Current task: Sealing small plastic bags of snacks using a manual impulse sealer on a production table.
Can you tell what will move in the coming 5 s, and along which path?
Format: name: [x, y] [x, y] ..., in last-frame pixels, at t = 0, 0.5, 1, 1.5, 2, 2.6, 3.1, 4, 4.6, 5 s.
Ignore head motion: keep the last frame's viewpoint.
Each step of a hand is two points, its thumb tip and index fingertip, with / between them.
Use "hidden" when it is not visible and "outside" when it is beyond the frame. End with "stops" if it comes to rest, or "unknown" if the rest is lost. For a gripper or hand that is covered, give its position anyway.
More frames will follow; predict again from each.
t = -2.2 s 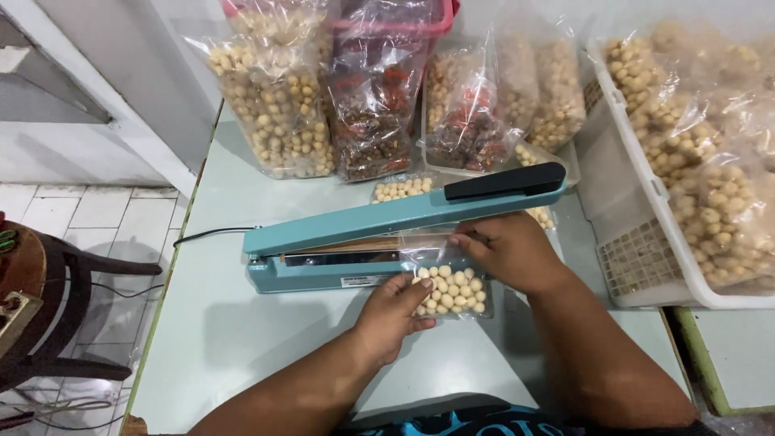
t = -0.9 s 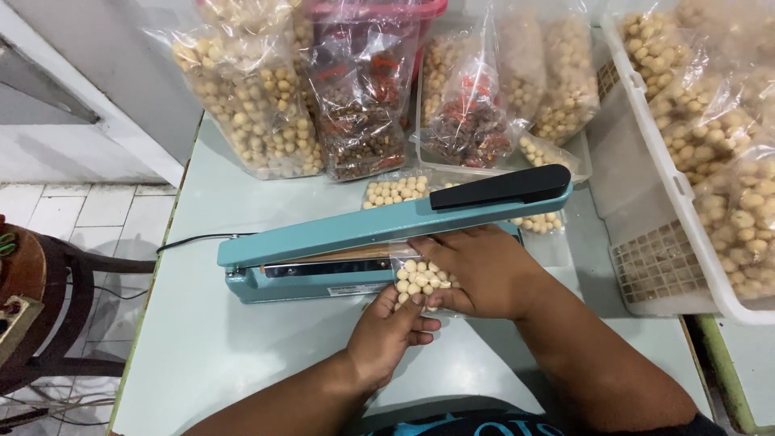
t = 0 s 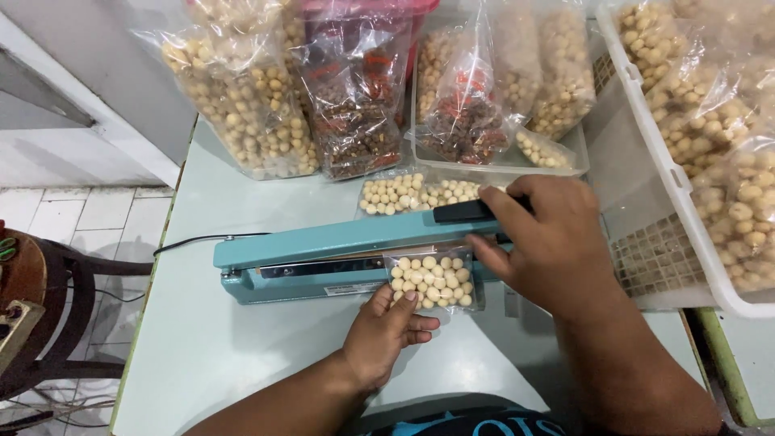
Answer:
left hand: [414, 290]/[417, 281] [413, 292]/[417, 282] [413, 292]/[415, 282] [406, 288]/[412, 281] [403, 287]/[412, 278] [388, 284]/[411, 276] [378, 279]/[408, 277] [371, 269]/[409, 272] stops
right hand: [467, 237]/[488, 197] [459, 250]/[487, 224] [460, 254]/[482, 226] [460, 259]/[482, 228] [468, 256]/[482, 229] [481, 254]/[479, 225] stops

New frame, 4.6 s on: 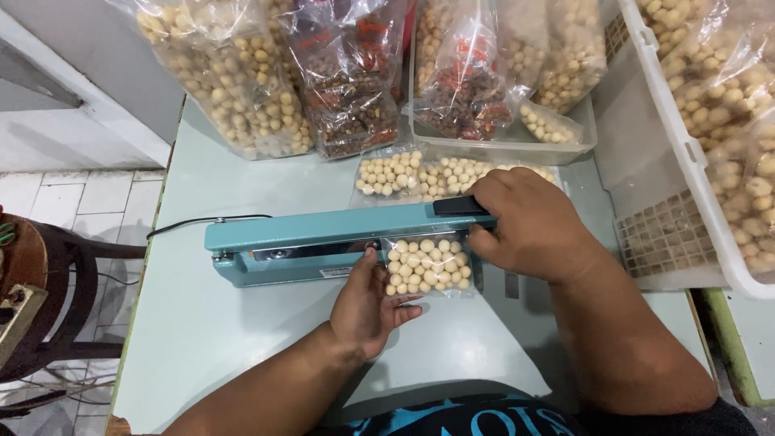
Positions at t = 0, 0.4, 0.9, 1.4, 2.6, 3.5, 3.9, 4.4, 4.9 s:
left hand: [369, 251]/[407, 253] [369, 252]/[408, 254] [370, 253]/[407, 254] [373, 251]/[408, 262] [374, 252]/[412, 256] [379, 254]/[416, 255] [411, 272]/[422, 265] stops
right hand: [480, 233]/[484, 208] [479, 234]/[483, 210] [479, 234]/[485, 209] [473, 228]/[478, 203] [472, 232]/[489, 215] [496, 200]/[509, 169] [502, 192]/[494, 181] [467, 222]/[475, 227] [467, 221]/[480, 235]

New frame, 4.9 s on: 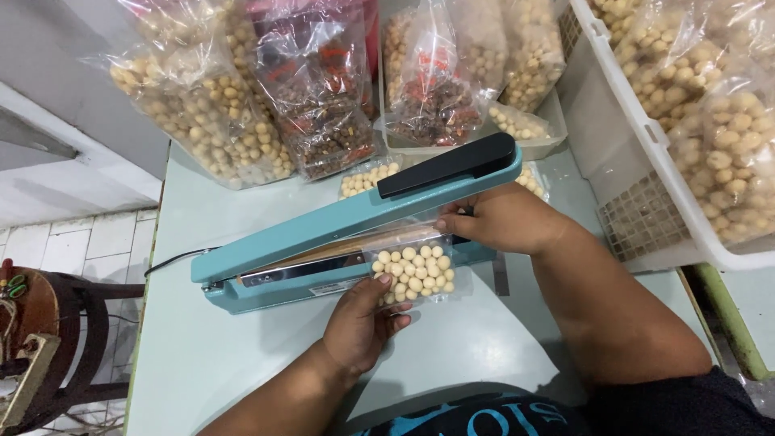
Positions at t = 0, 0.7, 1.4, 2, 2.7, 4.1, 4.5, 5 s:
small clear bag of round snacks: [413, 266] [413, 273] [419, 307] [425, 301] [430, 304] [423, 267] [421, 262] [420, 262]
left hand: [388, 276]/[400, 269] [398, 285]/[416, 272] [423, 330]/[412, 297] [407, 321]/[418, 316] [407, 334]/[419, 329] [409, 295]/[413, 276] [403, 287]/[410, 272] [398, 284]/[405, 272]
right hand: [439, 223]/[456, 235] [450, 247]/[447, 243] [447, 309]/[457, 300] [429, 284]/[446, 284] [438, 289]/[444, 289] [441, 221]/[442, 218] [433, 215]/[440, 195] [467, 222]/[488, 155]

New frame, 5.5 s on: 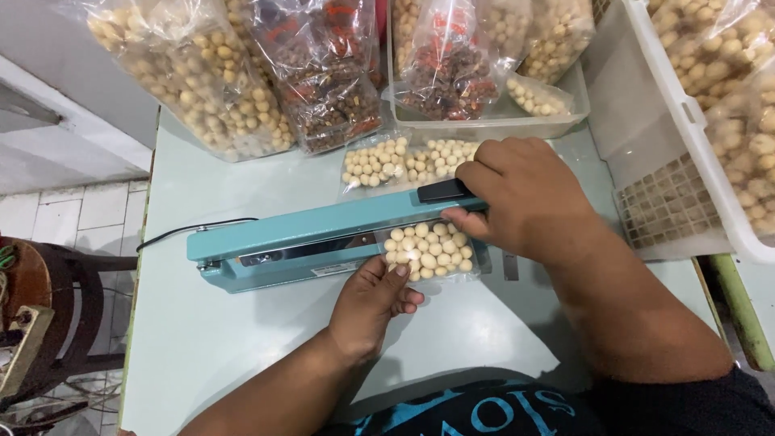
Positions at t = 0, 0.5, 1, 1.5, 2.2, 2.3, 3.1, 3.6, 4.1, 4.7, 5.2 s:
teal impulse sealer with black handle: [357, 226] [357, 227] [360, 229] [359, 227] [358, 226] [359, 227] [362, 232] [366, 235] [367, 234] [367, 235] [370, 239]
left hand: [405, 267]/[411, 254] [402, 267]/[410, 251] [384, 252]/[408, 255] [390, 252]/[412, 263] [384, 246]/[410, 262] [381, 242]/[410, 262] [385, 273]/[380, 280] [456, 182]/[419, 166] [445, 192]/[420, 189] [443, 170]/[404, 203] [403, 145]/[372, 181]
right hand: [449, 215]/[471, 182] [442, 223]/[466, 194] [444, 219]/[464, 190] [443, 219]/[460, 185] [443, 221]/[462, 186] [443, 221]/[462, 186] [445, 223]/[464, 185] [444, 222]/[470, 192] [436, 165]/[451, 170] [442, 164]/[452, 168] [439, 169]/[464, 188]

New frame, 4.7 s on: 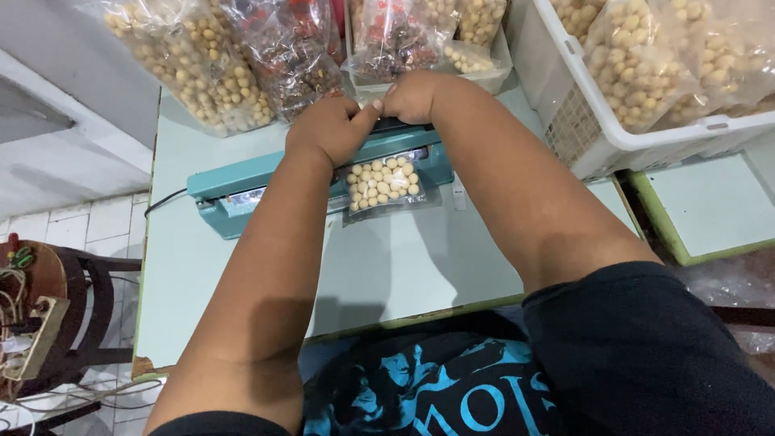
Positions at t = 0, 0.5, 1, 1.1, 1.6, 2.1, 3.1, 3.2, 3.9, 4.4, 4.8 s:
teal impulse sealer with black handle: [329, 172] [330, 171] [330, 173] [330, 170] [329, 170] [329, 169] [335, 171] [337, 169] [340, 155] [333, 152] [328, 142]
left hand: [378, 103]/[352, 136] [346, 89]/[323, 115] [329, 84]/[333, 105] [327, 86]/[327, 106] [309, 78]/[313, 98] [295, 75]/[292, 99] [373, 135]/[364, 124] [377, 142]/[364, 126] [388, 145]/[373, 136] [382, 140]/[372, 128] [364, 119]/[338, 111]
right hand: [386, 111]/[398, 119] [378, 108]/[402, 125] [379, 107]/[405, 114] [381, 105]/[404, 110] [385, 100]/[400, 116] [388, 103]/[409, 110] [379, 107]/[394, 121] [383, 108]/[399, 123] [380, 106]/[411, 123] [385, 103]/[391, 112] [413, 76]/[410, 82]

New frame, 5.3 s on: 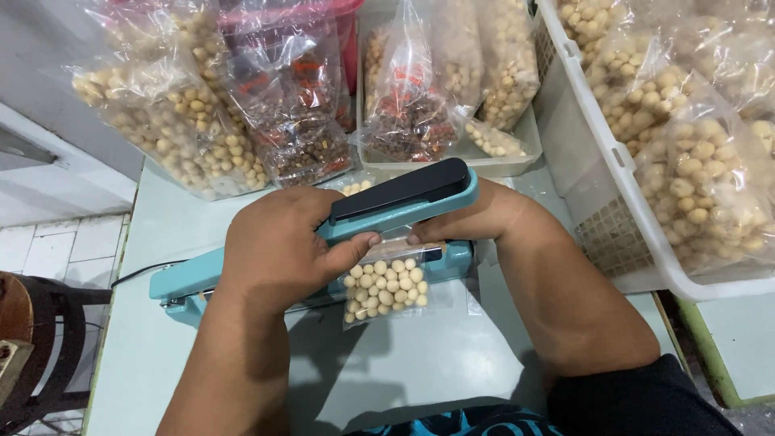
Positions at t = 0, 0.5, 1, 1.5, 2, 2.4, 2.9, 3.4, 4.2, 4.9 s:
small clear bag of round snacks: [385, 283] [386, 284] [414, 281] [418, 318] [419, 298] [418, 270] [408, 245] [414, 274] [431, 271] [410, 277]
left hand: [367, 237]/[342, 219] [367, 236]/[342, 219] [369, 238]/[352, 198] [410, 333]/[406, 300] [401, 299]/[398, 300] [372, 297]/[363, 300] [343, 254]/[352, 249] [376, 281]/[368, 251] [406, 288]/[395, 298] [401, 311]/[389, 308]
right hand: [411, 243]/[410, 232] [411, 237]/[415, 236] [423, 274]/[432, 273] [431, 312]/[439, 306] [428, 281]/[421, 280] [456, 229]/[447, 240] [492, 208]/[460, 205] [462, 275]/[458, 278] [448, 242]/[466, 258] [447, 257]/[460, 270]

